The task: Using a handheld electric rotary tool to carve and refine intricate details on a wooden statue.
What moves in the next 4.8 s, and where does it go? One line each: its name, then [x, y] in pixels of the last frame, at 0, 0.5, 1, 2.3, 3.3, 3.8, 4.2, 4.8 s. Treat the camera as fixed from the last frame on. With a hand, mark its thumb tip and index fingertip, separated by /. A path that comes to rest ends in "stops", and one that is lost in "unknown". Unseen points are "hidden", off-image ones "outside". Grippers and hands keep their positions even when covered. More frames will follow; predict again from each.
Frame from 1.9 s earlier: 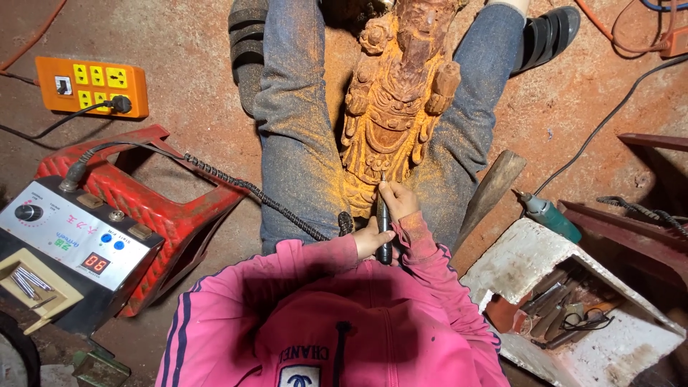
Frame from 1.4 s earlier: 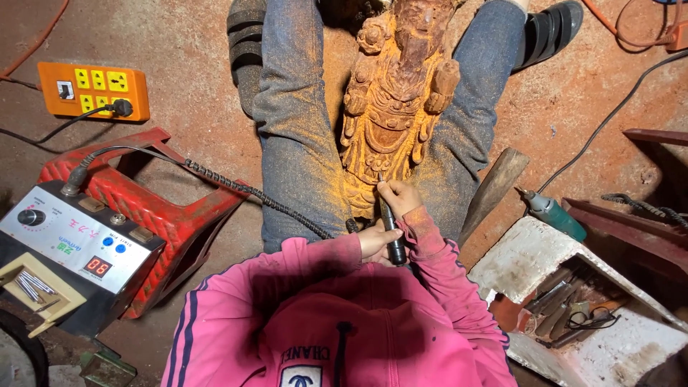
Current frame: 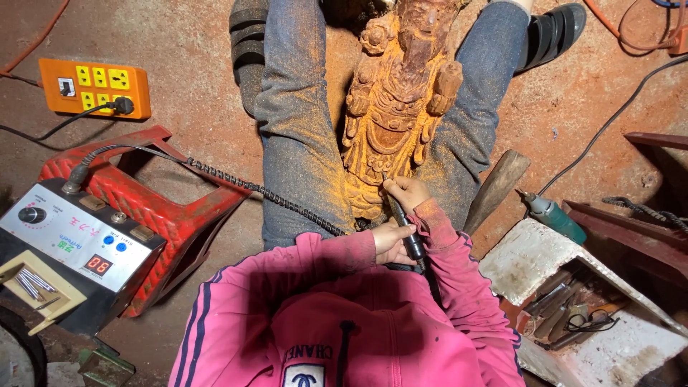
black rotary carving handpiece: [403, 224] [409, 222] [403, 223] [345, 168] [348, 168] [350, 166] [367, 186] [459, 207]
left hand: [414, 227]/[404, 221] [420, 224]/[418, 221] [415, 227]/[411, 223] [338, 174]/[343, 158] [342, 177]/[348, 157] [343, 174]/[351, 152] [359, 199]/[350, 186] [473, 209]/[473, 206]
right hand: [384, 184]/[390, 198] [386, 182]/[395, 197] [387, 183]/[396, 199] [372, 165]/[359, 165] [369, 164]/[360, 165] [373, 163]/[361, 163] [394, 175]/[379, 171] [424, 171]/[435, 180]

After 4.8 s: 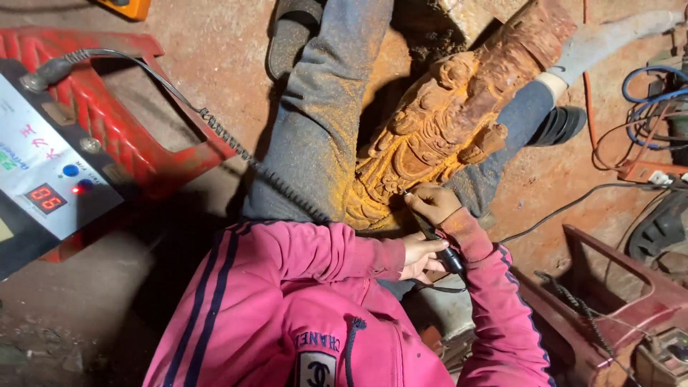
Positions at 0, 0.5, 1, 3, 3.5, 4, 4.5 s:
black rotary carving handpiece: [435, 239] [444, 230] [446, 233] [417, 199] [434, 242] [425, 243] [429, 247]
left hand: [448, 243]/[447, 238] [459, 232]/[461, 225] [459, 234]/[463, 230] unknown
right hand: [408, 197]/[417, 208] [405, 194]/[420, 204] [406, 197]/[420, 207] [398, 175]/[400, 184] [403, 196]/[411, 205] [402, 195]/[404, 206] [397, 202]/[404, 209]

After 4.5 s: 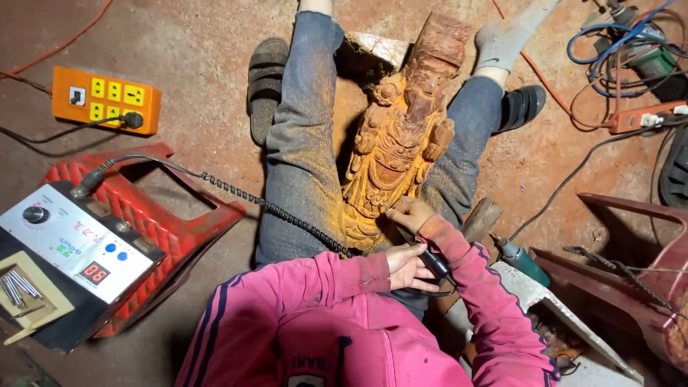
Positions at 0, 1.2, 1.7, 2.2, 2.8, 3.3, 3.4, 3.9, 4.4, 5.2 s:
black rotary carving handpiece: [421, 249] [425, 253] [421, 248] [431, 224] [368, 226] [376, 220] [378, 218] [384, 216] [382, 217] [378, 223]
left hand: [427, 245]/[428, 250] [425, 246]/[427, 249] [435, 273]/[451, 273] unknown
right hand: [388, 214]/[396, 221] [389, 217]/[399, 223] [419, 235]/[422, 235] [440, 199]/[427, 199] [386, 219]/[382, 221] [384, 216]/[373, 209] [385, 215]/[373, 206] [390, 213]/[377, 203] [387, 213]/[372, 202] [394, 207]/[385, 209]

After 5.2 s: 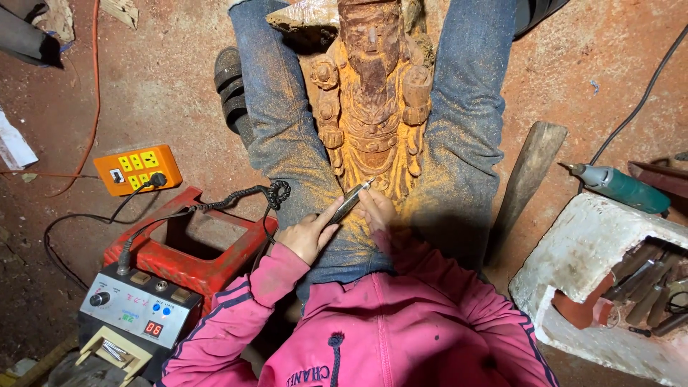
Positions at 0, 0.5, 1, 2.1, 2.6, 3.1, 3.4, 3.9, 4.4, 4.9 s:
black rotary carving handpiece: [344, 209] [348, 209] [340, 209] [340, 210] [336, 216] [327, 211] [330, 208] stops
left hand: [334, 229]/[341, 200] [336, 227]/[345, 200] [328, 229]/[336, 201] [329, 229]/[334, 202] [331, 237]/[331, 209] [318, 227]/[324, 202] stops

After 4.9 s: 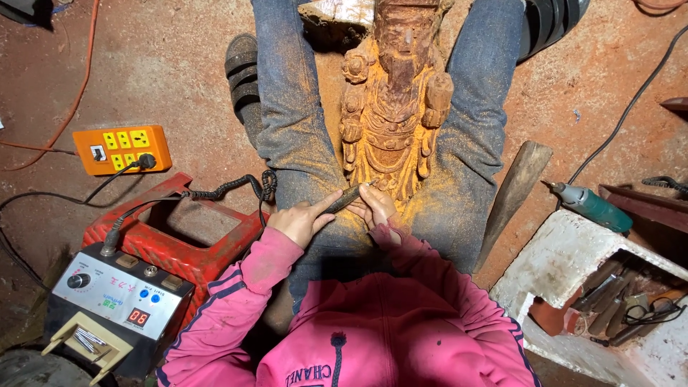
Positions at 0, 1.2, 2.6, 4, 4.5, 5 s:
black rotary carving handpiece: [342, 201] [349, 215] [350, 203] [431, 228] stops
left hand: [330, 216]/[338, 194] [350, 235]/[344, 216] [347, 217]/[343, 198] [442, 237]/[435, 222] stops
right hand: [362, 184]/[352, 187] [362, 190]/[358, 200] [375, 185]/[367, 191] [400, 190]/[410, 199] stops

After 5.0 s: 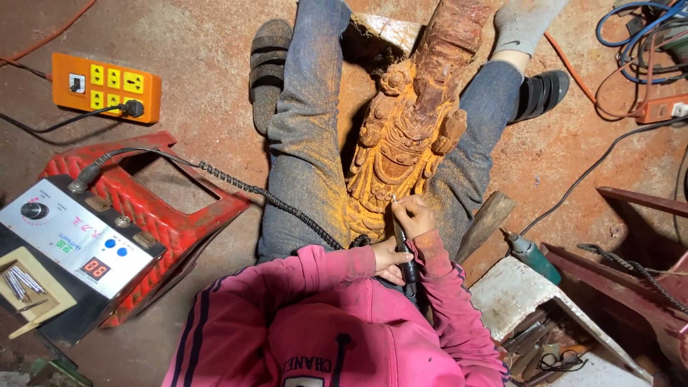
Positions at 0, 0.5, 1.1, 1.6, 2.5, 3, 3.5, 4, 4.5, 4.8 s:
black rotary carving handpiece: [403, 246] [374, 220] [346, 223] [345, 225] [344, 224] [339, 225] [341, 224] [339, 215] stops
left hand: [411, 257]/[402, 242] [370, 234]/[371, 228] [343, 238]/[341, 235] [343, 242]/[339, 236] [343, 239]/[337, 227] [338, 242]/[332, 234] [340, 241]/[330, 229] [336, 229]/[329, 221] [334, 227]/[325, 220] [332, 227]/[323, 220]
right hand: [392, 205]/[397, 215] [395, 202]/[387, 210] [358, 203]/[355, 215] [357, 206]/[353, 218] [358, 205]/[353, 217] [351, 207]/[349, 221] [356, 206]/[351, 218] [359, 204]/[350, 211] stops

